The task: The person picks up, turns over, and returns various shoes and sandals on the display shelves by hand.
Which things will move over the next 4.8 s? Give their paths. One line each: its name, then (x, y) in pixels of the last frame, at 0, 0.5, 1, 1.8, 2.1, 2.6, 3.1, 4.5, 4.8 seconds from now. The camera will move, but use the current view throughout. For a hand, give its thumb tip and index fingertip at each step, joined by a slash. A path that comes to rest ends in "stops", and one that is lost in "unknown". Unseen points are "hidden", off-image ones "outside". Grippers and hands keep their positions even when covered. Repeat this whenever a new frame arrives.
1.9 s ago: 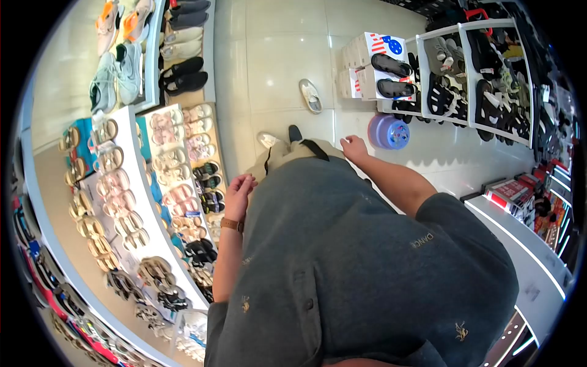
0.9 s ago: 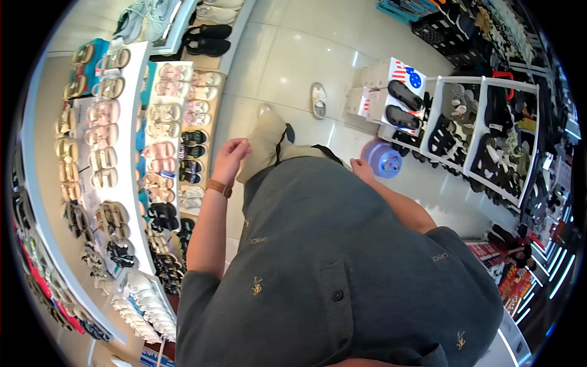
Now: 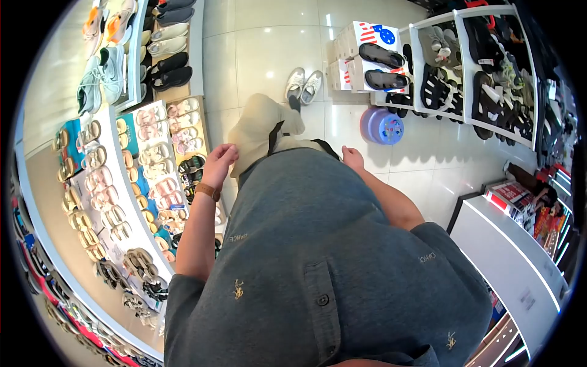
white sneaker with dark green trim: (112, 73) (112, 73) (112, 73) (112, 73) (112, 73) (111, 79) (118, 76) (124, 167) (105, 134)
left hand: (233, 146)/(236, 147) (218, 174)/(223, 174) (200, 216)/(205, 214) (138, 214)/(140, 208) (145, 208)/(148, 201) (144, 202)/(148, 195) (148, 197)/(153, 191) (124, 219)/(124, 198) (103, 185)/(108, 169)
right hand: (342, 146)/(344, 151) (331, 143)/(337, 148) (258, 113)/(268, 113) (92, 167)/(83, 167) (92, 158)/(86, 159) (107, 62)/(118, 60) (111, 61)/(112, 62) (103, 153)/(108, 145) (83, 104)/(99, 107)

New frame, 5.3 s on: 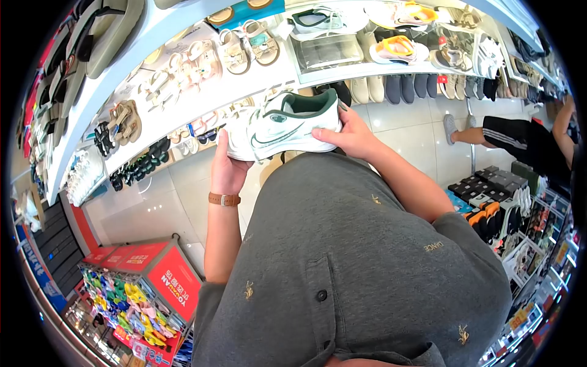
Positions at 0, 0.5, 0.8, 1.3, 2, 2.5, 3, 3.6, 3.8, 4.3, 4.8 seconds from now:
white sneaker with dark green trim: (283, 124) (276, 124) (283, 122) (285, 129) (280, 133) (278, 126) (245, 135) (234, 149) (225, 149) (235, 146) (236, 144)
left hand: (223, 131)/(242, 123) (226, 135)/(230, 123) (232, 134)/(237, 121) (233, 136)/(232, 122) (230, 138)/(226, 124) (230, 144)/(226, 122) (207, 165)/(208, 148) (205, 184)/(200, 168) (202, 182)/(193, 168) (221, 184)/(193, 168) (206, 180)/(200, 167)
right hand: (315, 134)/(312, 102) (323, 111)/(315, 92) (323, 121)/(314, 91) (340, 85)/(318, 97) (322, 103)/(310, 105) (326, 84)/(308, 105) (307, 81)/(283, 91) (282, 121)/(273, 100) (272, 110)/(266, 101) (281, 105)/(276, 99) (277, 108)/(275, 94)

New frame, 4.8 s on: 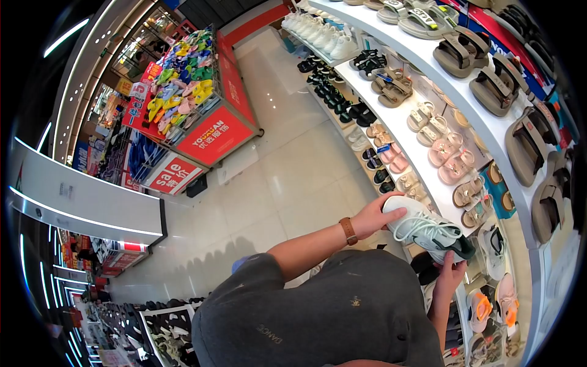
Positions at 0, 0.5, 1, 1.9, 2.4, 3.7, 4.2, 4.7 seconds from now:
white sneaker with dark green trim: (427, 229) (417, 231) (412, 223) (466, 284) (474, 271) (470, 265) stops
left hand: (404, 212)/(404, 199) (393, 205)/(397, 204) (387, 199)/(390, 196) (388, 224)/(392, 221) (342, 253)/(343, 250) (343, 250)/(346, 251) (346, 245)/(350, 243) (336, 251)/(341, 243)
right hand: (451, 252)/(456, 245) (429, 259)/(449, 236) (447, 247)/(448, 239) (467, 309)/(469, 302) (480, 292)/(477, 292) (455, 276)/(450, 281) (451, 258)/(447, 261) (464, 263)/(460, 265)

